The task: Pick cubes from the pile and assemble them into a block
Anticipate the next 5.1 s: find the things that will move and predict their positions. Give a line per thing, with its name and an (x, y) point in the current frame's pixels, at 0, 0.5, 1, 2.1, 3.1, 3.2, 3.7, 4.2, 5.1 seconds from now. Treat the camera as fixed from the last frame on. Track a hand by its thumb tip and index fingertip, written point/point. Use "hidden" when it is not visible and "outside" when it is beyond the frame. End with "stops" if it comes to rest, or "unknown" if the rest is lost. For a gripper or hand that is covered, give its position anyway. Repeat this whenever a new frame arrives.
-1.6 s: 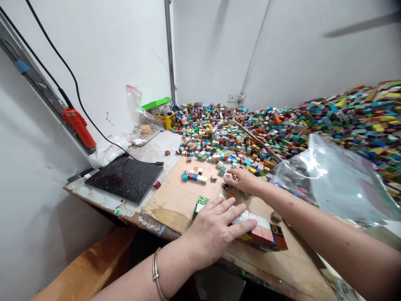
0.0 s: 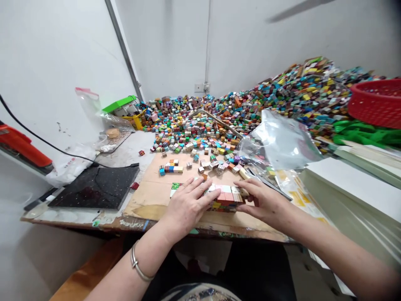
pale patterned cube: hidden hidden hidden (236, 167) (242, 196) (244, 196) (241, 195) hidden hidden
left hand: (206, 206)/(221, 191) (226, 224)/(236, 191) (225, 220)/(238, 193) (223, 213)/(237, 194) (223, 212)/(238, 194) (223, 212)/(238, 194) (226, 217)/(237, 191) (161, 200)/(164, 184) (187, 212)/(190, 186)
right hand: (239, 203)/(232, 186) (249, 197)/(240, 187) (246, 192)/(239, 189) (238, 171)/(237, 169) (253, 204)/(246, 196) (253, 204)/(248, 192) (240, 204)/(243, 184) (244, 200)/(248, 183) (232, 207)/(227, 187)

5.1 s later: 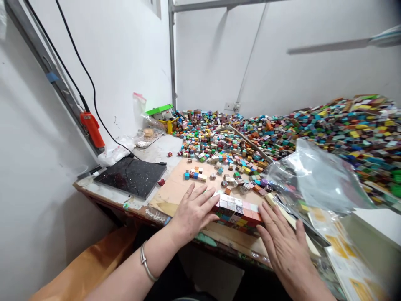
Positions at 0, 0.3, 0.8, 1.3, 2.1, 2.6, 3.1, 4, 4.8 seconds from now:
green, yellow and blue cube cluster: hidden hidden hidden hidden hidden hidden hidden (255, 165) (273, 196)
left hand: (214, 219)/(221, 195) (217, 218)/(222, 191) (215, 212)/(213, 199) (203, 193)/(202, 173) (174, 197)/(180, 193) (175, 195)/(181, 192) (175, 196)/(181, 194) (177, 198)/(180, 196) (178, 199)/(178, 197)
right hand: (261, 229)/(260, 206) (262, 229)/(261, 205) (262, 230)/(261, 206) (272, 218)/(271, 193) (215, 158)/(213, 160) unknown

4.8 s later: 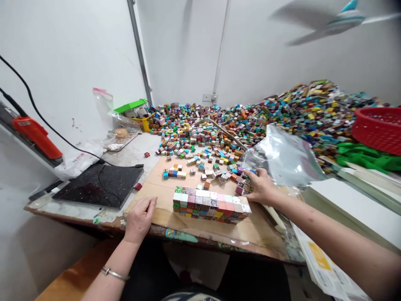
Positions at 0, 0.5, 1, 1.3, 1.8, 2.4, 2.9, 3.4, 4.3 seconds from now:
green, yellow and blue cube cluster: (248, 182) (254, 185) (247, 171) (194, 189) (194, 193) stops
maroon and gray cube cluster: hidden hidden hidden hidden hidden (239, 183) (219, 193) (213, 192) (210, 199)
left hand: (156, 203)/(156, 200) (156, 202)/(157, 200) (154, 201)/(157, 194) (169, 207)/(167, 181) (181, 211)/(187, 190) (181, 210)/(188, 190) (181, 210)/(188, 190) (182, 212)/(188, 190) (156, 205)/(157, 195)
right hand: (242, 196)/(243, 170) (251, 195)/(253, 177) (244, 181)/(242, 166) (193, 197)/(191, 181) (229, 185)/(226, 178) (240, 192)/(234, 178) (228, 200)/(223, 185) (207, 204)/(205, 183) (194, 163)/(191, 153)

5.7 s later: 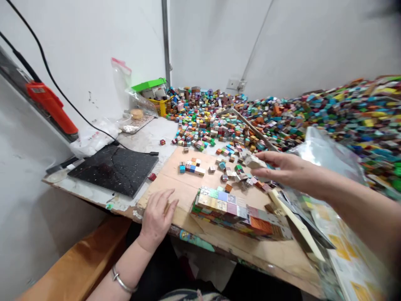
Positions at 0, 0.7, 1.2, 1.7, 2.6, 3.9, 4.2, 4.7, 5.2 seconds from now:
cream and teal cube cluster: (253, 162) (260, 214) (273, 220) (268, 218) (272, 222) (277, 223) stops
tan and brown cube cluster: hidden hidden hidden hidden hidden (280, 202) (304, 213) (296, 230) (291, 228)
left hand: (175, 202)/(174, 189) (244, 241)/(266, 216) (242, 240)/(264, 216) (242, 239)/(264, 215) (243, 240)/(265, 216) (265, 234)/(277, 208) (268, 236)/(277, 208) stops
right hand: (257, 176)/(254, 165) (257, 223)/(258, 204) (288, 238)/(293, 209) (293, 236)/(284, 220) (309, 246)/(298, 227) (278, 210)/(272, 208) (312, 223)/(297, 210) (290, 238)/(280, 211) (297, 204)/(281, 191)

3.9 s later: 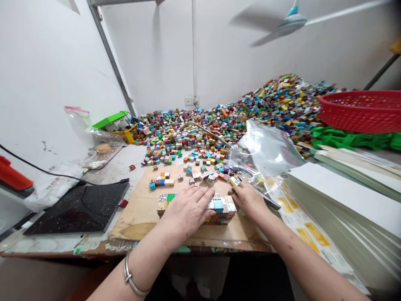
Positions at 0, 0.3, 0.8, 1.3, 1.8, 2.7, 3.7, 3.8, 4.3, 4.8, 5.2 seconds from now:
tan and brown cube cluster: (234, 186) (235, 187) (227, 201) (226, 201) (226, 201) (226, 201) hidden hidden hidden hidden hidden
dark brown patterned cubes: hidden hidden hidden hidden (205, 172) (234, 198) hidden hidden hidden hidden hidden
left hand: (211, 214)/(216, 190) (212, 215)/(216, 190) (212, 214)/(216, 190) (213, 216)/(216, 190) (215, 221)/(215, 190) (213, 216)/(215, 190) (154, 220)/(153, 200) (158, 219)/(157, 199) (161, 220)/(158, 200) unknown
right hand: (233, 193)/(232, 193) (239, 192)/(233, 186) (223, 209)/(218, 191) (228, 182)/(223, 176) (204, 176)/(206, 175) (234, 206)/(225, 196) unknown

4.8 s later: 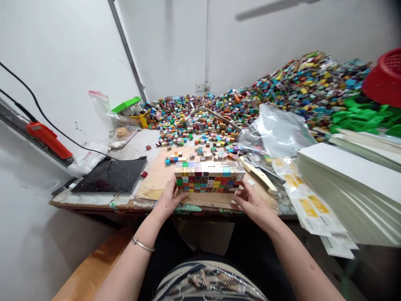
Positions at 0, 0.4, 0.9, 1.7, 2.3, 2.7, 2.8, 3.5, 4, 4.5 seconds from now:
right hand: (233, 194)/(234, 179) (233, 192)/(229, 178) (233, 190)/(227, 178) (234, 184)/(232, 171) (234, 180)/(233, 160) (234, 176)/(235, 156) (234, 174)/(232, 157) (229, 175)/(230, 154) (224, 151)/(224, 145) (212, 139)/(217, 136)

